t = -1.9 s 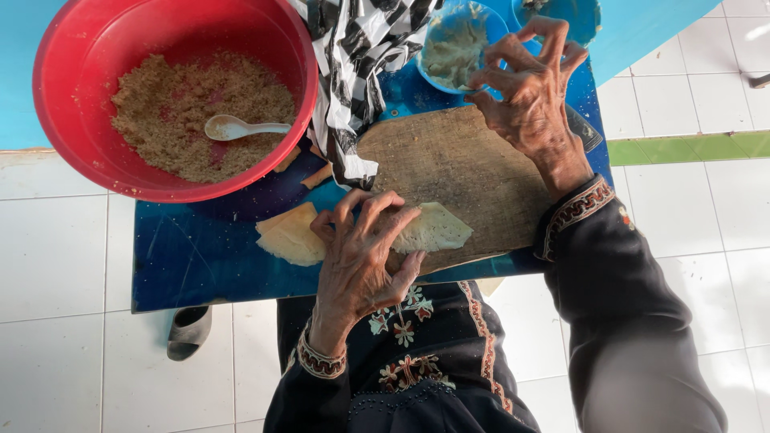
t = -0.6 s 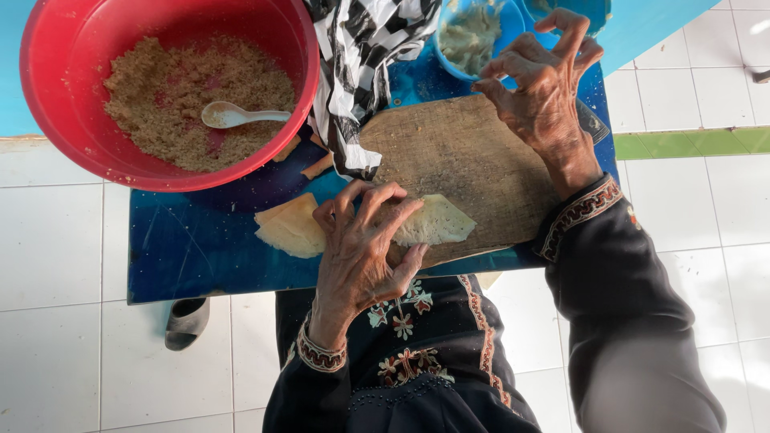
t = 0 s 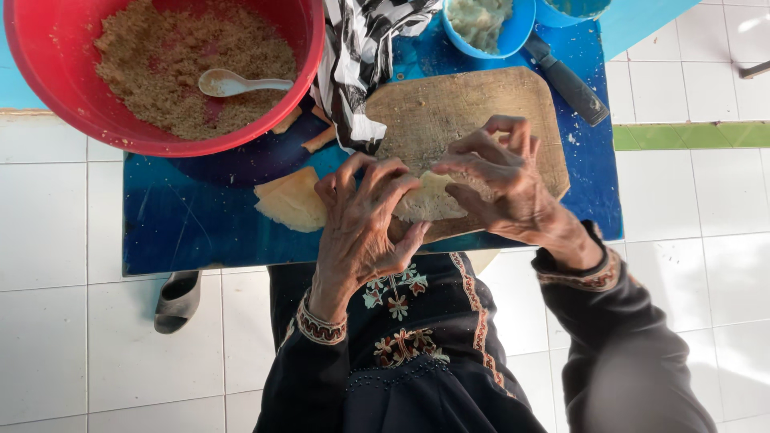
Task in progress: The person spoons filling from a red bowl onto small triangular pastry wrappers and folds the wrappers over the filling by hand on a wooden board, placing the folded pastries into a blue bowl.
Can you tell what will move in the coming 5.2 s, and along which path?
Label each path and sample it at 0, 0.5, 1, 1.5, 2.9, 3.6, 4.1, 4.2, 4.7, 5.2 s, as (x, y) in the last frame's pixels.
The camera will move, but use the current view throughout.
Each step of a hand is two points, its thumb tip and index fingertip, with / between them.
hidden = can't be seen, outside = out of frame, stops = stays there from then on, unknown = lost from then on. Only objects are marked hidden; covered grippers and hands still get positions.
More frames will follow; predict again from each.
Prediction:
white plastic spoon: (239, 84) (239, 84) (239, 84) (239, 84) (239, 84) (235, 57) (223, 55) (242, 65) (458, 187) (460, 191)
triangular pastry wrapper: (431, 198) (420, 197) (425, 195) (429, 196) (420, 185) (419, 184) (419, 184) (431, 181) (433, 196) (431, 196)
left hand: (424, 228)/(414, 179) (428, 227)/(410, 182) (430, 228)/(410, 190) (429, 229)/(411, 192) (431, 210)/(413, 179) (418, 211)/(408, 181) (429, 210)/(415, 179) (429, 209)/(411, 180) (421, 220)/(405, 189) (416, 223)/(400, 192)
right hand: (450, 197)/(441, 169) (421, 212)/(420, 167) (450, 198)/(429, 169) (436, 219)/(441, 173) (295, 71)/(284, 53) (259, 51)/(245, 43) (265, 37)/(249, 42) (282, 48)/(264, 53) (499, 188)/(486, 183) (506, 221)/(482, 200)

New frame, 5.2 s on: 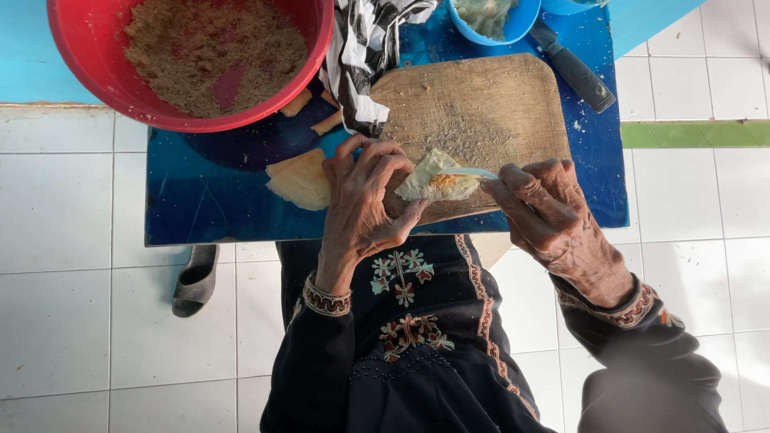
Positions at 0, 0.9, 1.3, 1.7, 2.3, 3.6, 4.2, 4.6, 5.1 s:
white plastic spoon: (464, 173) (287, 63) (376, 138) (301, 51) (271, 78) stops
left hand: (421, 205)/(406, 174) (415, 201)/(406, 167) (420, 198)/(408, 172) (416, 192)/(405, 164) (414, 191)/(403, 166) (430, 194)/(412, 166) (424, 198)/(428, 184) (422, 201)/(425, 187) (431, 192)/(429, 176)
right hand: (510, 204)/(485, 181) (324, 91)/(280, 56) (413, 141)/(387, 114) (338, 78)/(316, 53) (476, 196)/(482, 177) (462, 195)/(462, 165) (440, 202)/(437, 173) (447, 219)/(440, 182) (435, 188)/(436, 176)

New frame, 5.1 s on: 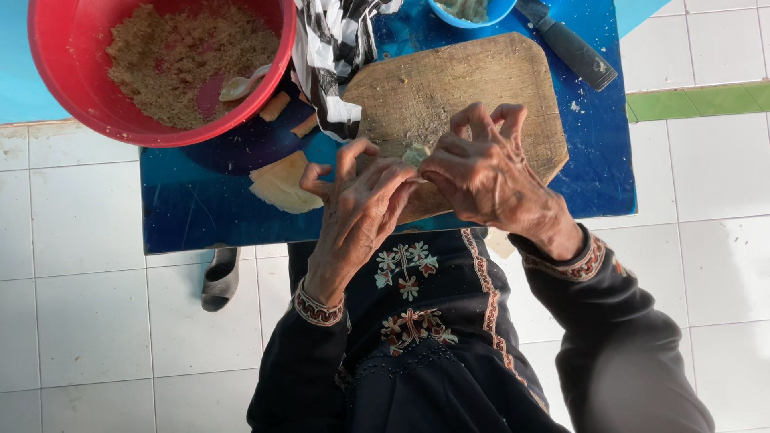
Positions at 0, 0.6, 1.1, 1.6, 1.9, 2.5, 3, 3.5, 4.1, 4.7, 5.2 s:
triangular pastry wrapper: (416, 161) (415, 161) (415, 160) (412, 155) (414, 161) (411, 150) (416, 132) (317, 113) (304, 107) stops
left hand: (418, 187)/(413, 171) (409, 189)/(410, 170) (409, 171)/(410, 159) (406, 176)/(409, 158) (404, 173)/(408, 157) (333, 174)/(311, 151) (284, 167)/(244, 149) (276, 169)/(244, 138) (281, 172)/(246, 135) (268, 190)/(236, 144) (302, 177)/(249, 138)
right hand: (423, 182)/(422, 170) (429, 197)/(425, 171) (422, 174)/(420, 160) (425, 173)/(423, 154) (429, 164)/(424, 150) (412, 176)/(415, 139) (418, 154)/(411, 115) (334, 124)/(324, 106) (320, 103)/(298, 95) (310, 190)/(306, 180) (309, 196)/(313, 171)

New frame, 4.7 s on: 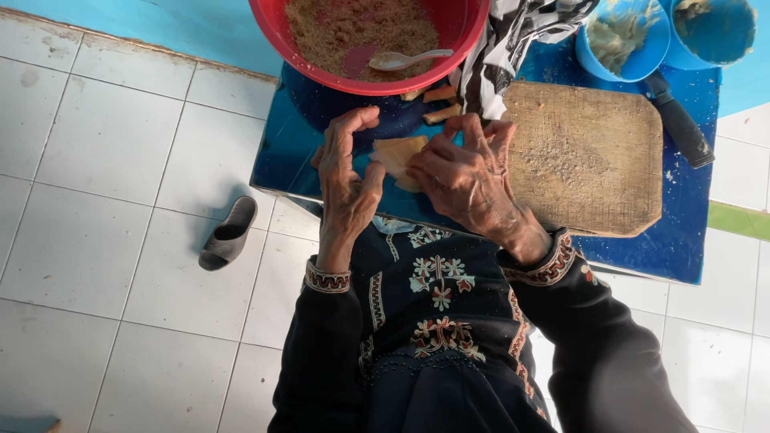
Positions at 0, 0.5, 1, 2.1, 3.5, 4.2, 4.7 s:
triangular pastry wrapper: (399, 160) (407, 163) (451, 147) (532, 242) (516, 278) (514, 274) (532, 283)
left hand: (378, 166)/(373, 114) (410, 164)/(387, 113) (402, 168)/(393, 117) (507, 260)/(513, 239) (506, 297)/(499, 274) (499, 281)/(483, 250) (505, 285)/(508, 270)
right hand: (413, 178)/(415, 168) (411, 183)/(422, 162) (483, 166)/(493, 142) (525, 264)/(549, 248) (521, 301)/(528, 286) (524, 300)/(528, 286) (546, 287)/(544, 278)

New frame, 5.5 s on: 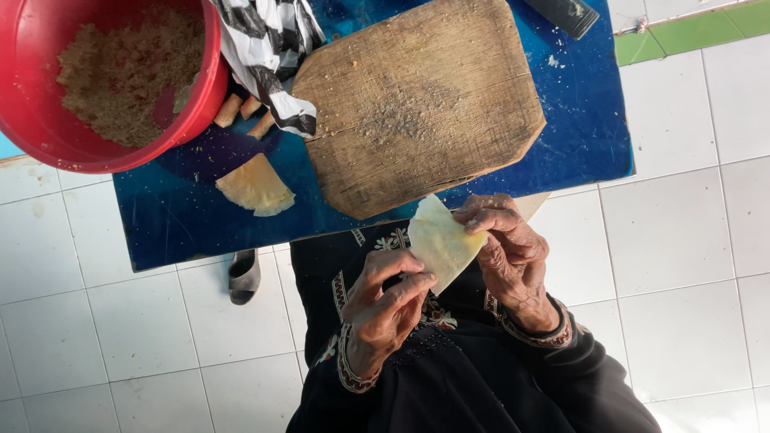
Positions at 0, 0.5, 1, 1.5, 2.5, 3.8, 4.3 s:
triangular pastry wrapper: (443, 243) (436, 253) (426, 235) (398, 162) (405, 166) (405, 160) (403, 152)
left hand: (432, 278)/(431, 273) (457, 300)/(413, 252) (409, 240)/(404, 228) (383, 178)/(357, 151) (366, 187)/(360, 163) (377, 187)/(370, 181) (377, 179)/(369, 170)
right hand: (479, 243)/(468, 228) (457, 246)/(454, 236) (446, 232)/(449, 205) (414, 135)/(415, 109) outside (443, 174)/(419, 171) outside

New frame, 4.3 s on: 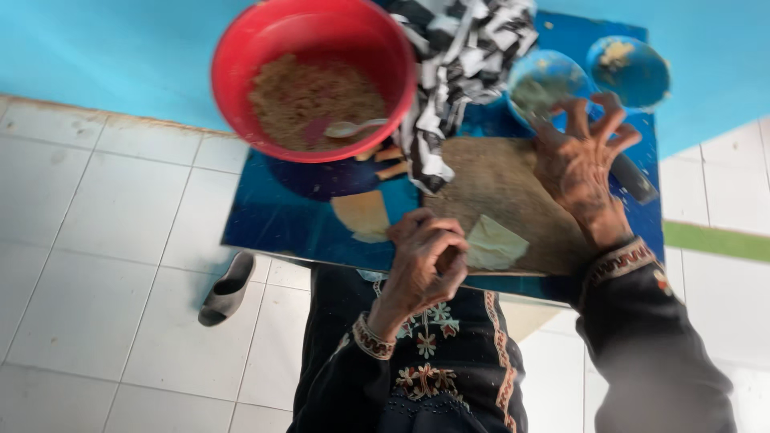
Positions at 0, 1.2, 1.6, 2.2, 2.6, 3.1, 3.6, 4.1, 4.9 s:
white plastic spoon: (355, 127) (339, 134) (361, 102) (391, 99) (403, 89) (518, 208) (521, 244) (519, 247) (476, 132)
triangular pastry wrapper: (493, 244) hidden hidden hidden (469, 215) (499, 250) stops
left hand: (460, 257)/(460, 248) (474, 263)/(483, 241) (474, 259)/(478, 245) (473, 260)/(476, 249) (472, 260)/(470, 250) (467, 265)/(467, 256) (455, 266)/(459, 256) (456, 269)/(460, 256) (462, 275)/(464, 248)
right hand: (542, 145)/(532, 128) (357, 128)/(354, 119) (381, 92)/(380, 98) (414, 88)/(412, 87) (428, 89)/(421, 81) (530, 208)/(528, 201) (523, 251)/(532, 240) (532, 261)/(533, 246) (491, 148)/(483, 132)

